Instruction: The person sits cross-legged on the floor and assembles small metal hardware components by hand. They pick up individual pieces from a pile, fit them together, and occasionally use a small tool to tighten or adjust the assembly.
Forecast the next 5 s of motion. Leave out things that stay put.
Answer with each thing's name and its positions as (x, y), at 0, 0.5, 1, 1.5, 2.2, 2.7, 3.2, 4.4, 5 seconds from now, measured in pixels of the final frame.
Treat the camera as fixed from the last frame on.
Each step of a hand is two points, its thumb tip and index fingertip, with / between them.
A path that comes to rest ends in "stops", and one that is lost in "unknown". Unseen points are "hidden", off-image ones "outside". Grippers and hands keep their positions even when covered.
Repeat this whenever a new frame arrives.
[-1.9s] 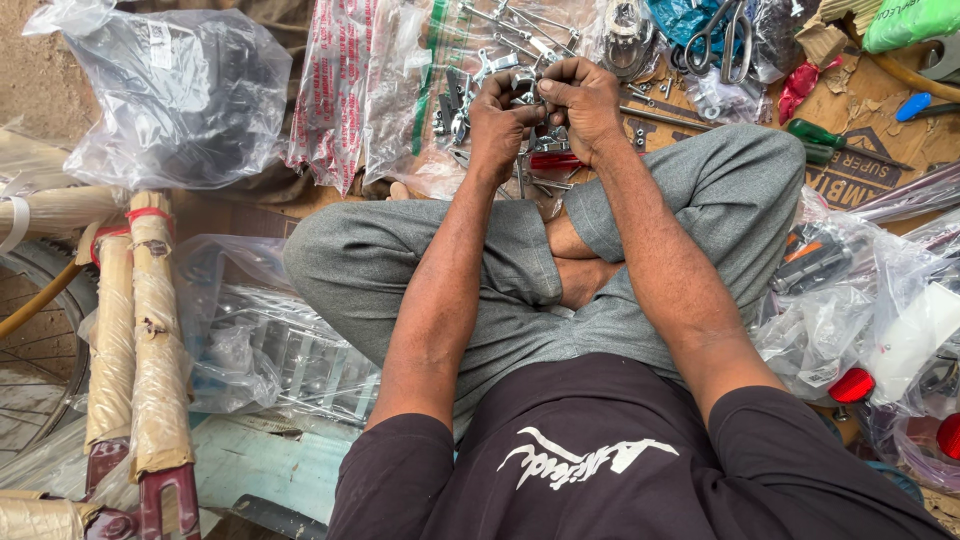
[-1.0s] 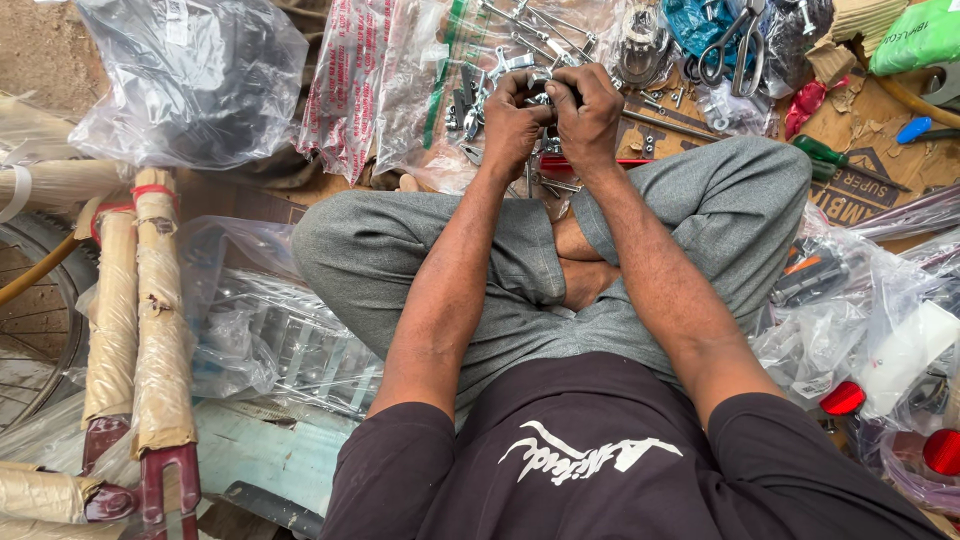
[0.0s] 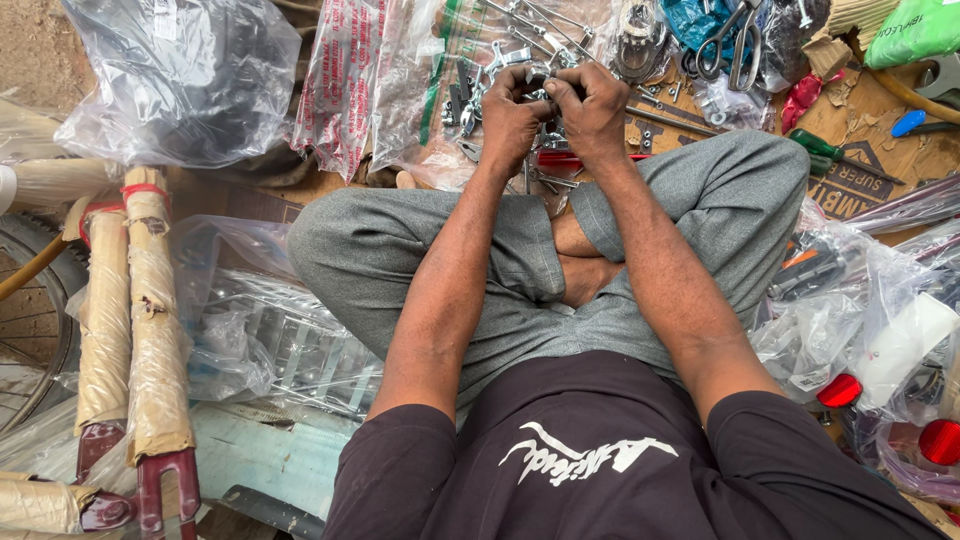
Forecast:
metal brake clamp assembly with long rod: (537, 102) (543, 99) (538, 93) (538, 94) (499, 71) (521, 115) (540, 175) (524, 133) (526, 144)
small silver wrench: (558, 181) (558, 181) (558, 181) (558, 181) (558, 181) (576, 162) (602, 135) (523, 156) (565, 131)
left hand: (553, 100)/(537, 72) (553, 104)/(539, 76) (549, 101)/(527, 67) (551, 102)/(538, 74) (453, 36)/(515, 50) (470, 73)/(525, 70) (513, 130)/(570, 152) (494, 97)/(543, 104) (505, 96)/(546, 107)
right hand: (553, 79)/(560, 86) (590, 106)/(580, 109) (564, 84)/(566, 46) (560, 76)/(551, 42) (581, 99)/(578, 92) (553, 196)/(547, 176) (599, 94)/(593, 86) (530, 212)/(519, 202) (592, 117)/(588, 132)

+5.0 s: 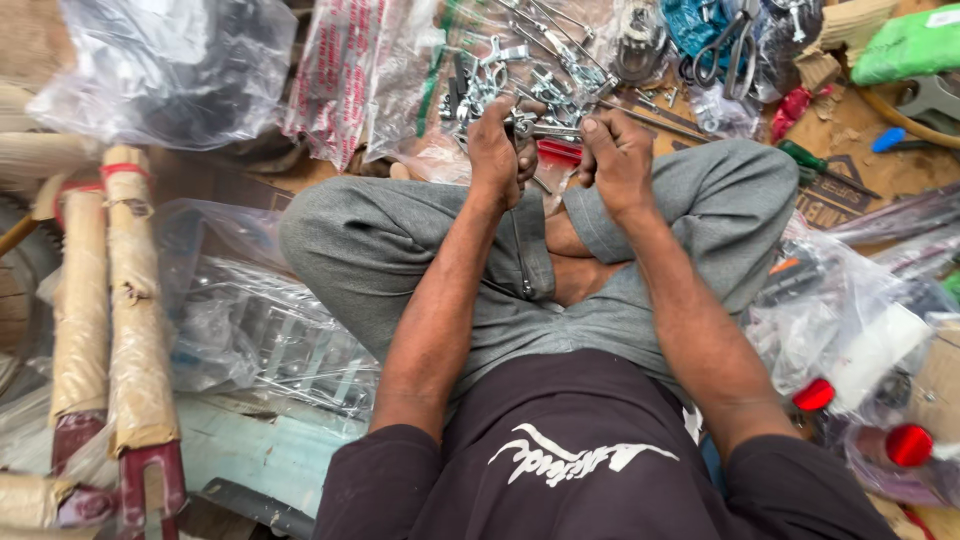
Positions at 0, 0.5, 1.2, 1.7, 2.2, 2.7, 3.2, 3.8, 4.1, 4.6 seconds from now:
metal brake clamp assembly with long rod: (521, 143) (513, 107) (540, 122) (549, 121) (547, 121) (547, 117) (547, 119) (552, 120) (556, 121) (549, 106)
small silver wrench: (561, 132) (551, 97) (567, 107) (578, 103) (574, 114) (576, 91) (575, 101) (579, 93) (579, 98) (601, 96)
left hand: (502, 93)/(542, 107) (477, 44)/(540, 79) (514, 71)/(546, 109) (529, 74)/(558, 117) (528, 75)/(556, 114) (531, 73)/(576, 108) (530, 76)/(557, 113) (536, 77)/(578, 108) (535, 80)/(570, 117) (528, 72)/(573, 106)
right hand: (588, 119)/(582, 134) (545, 95)/(552, 94) (568, 104)/(576, 101) (580, 105)/(587, 101) (578, 106)/(585, 108) (574, 92)/(584, 87) (567, 98)/(578, 103) (581, 93)/(595, 83) (580, 95)/(596, 91) (610, 87)/(618, 107)

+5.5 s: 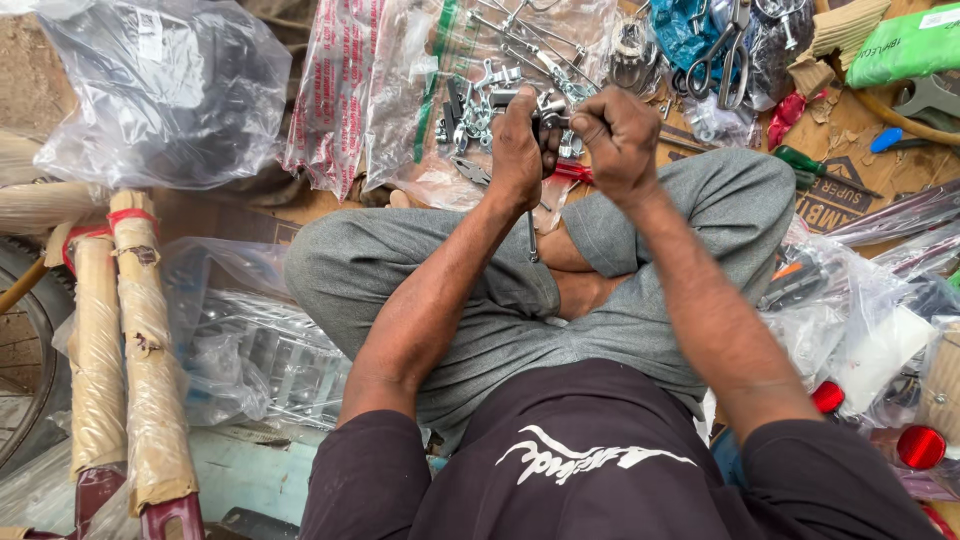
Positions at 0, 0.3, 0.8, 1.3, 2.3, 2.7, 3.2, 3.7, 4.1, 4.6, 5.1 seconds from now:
small silver wrench: (570, 120) (561, 128) hidden hidden (565, 128) (559, 138) (529, 167) (532, 104) (553, 98) (566, 115) (582, 113)
left hand: (524, 88)/(550, 122) (513, 88)/(549, 116) (499, 56)/(553, 111) (485, 73)/(537, 85) (478, 65)/(549, 102) (481, 64)/(544, 99) (474, 70)/(540, 110) (498, 66)/(544, 100) (498, 74)/(563, 109) (548, 85)/(562, 121) (543, 80)/(572, 107)
right hand: (575, 104)/(585, 119) (565, 122)/(571, 127) (570, 116)/(561, 120) (559, 122)/(554, 132) (552, 119)/(560, 108) (566, 137)/(570, 129) (528, 217)/(508, 198) (525, 55)/(529, 62) (546, 45)/(545, 49) (585, 104)/(599, 88) (571, 103)/(593, 89)

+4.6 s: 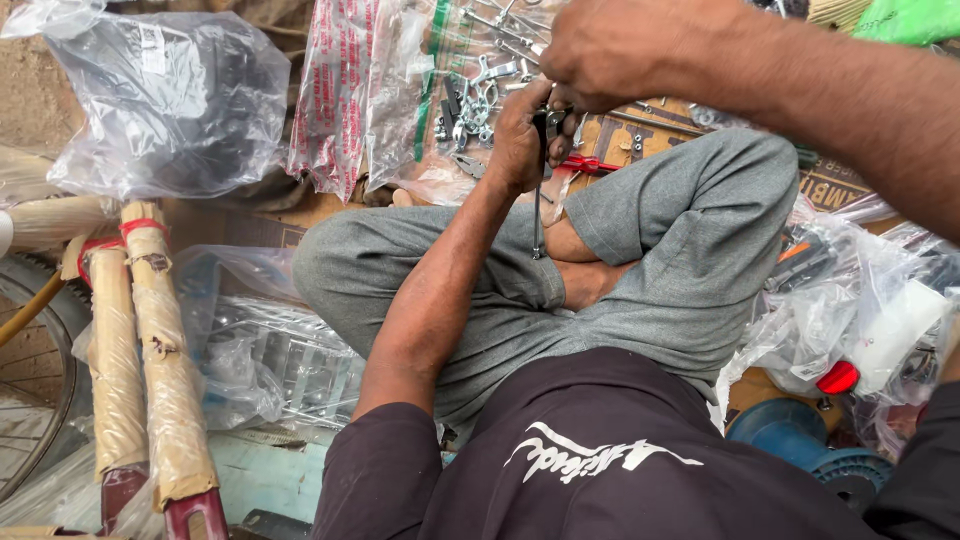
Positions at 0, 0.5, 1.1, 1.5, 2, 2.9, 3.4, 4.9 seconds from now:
metal brake clamp assembly with long rod: (545, 127) (543, 120) (539, 115) (525, 116) (490, 64) hidden hidden hidden
small silver wrench: (557, 96) (570, 92) (566, 92) (555, 95) (534, 162) (500, 187) stops
left hand: (540, 71)/(555, 107) (534, 66)/(565, 93) (521, 64)/(556, 109) (498, 51)/(547, 91) (434, 35)/(504, 38) (475, 40)/(479, 36) (478, 23)/(472, 11) (556, 74)/(553, 67)
right hand: (576, 87)/(590, 71) (562, 87)/(584, 72) (564, 81)/(583, 86) (578, 68)/(581, 72) (545, 140)/(534, 143) unknown

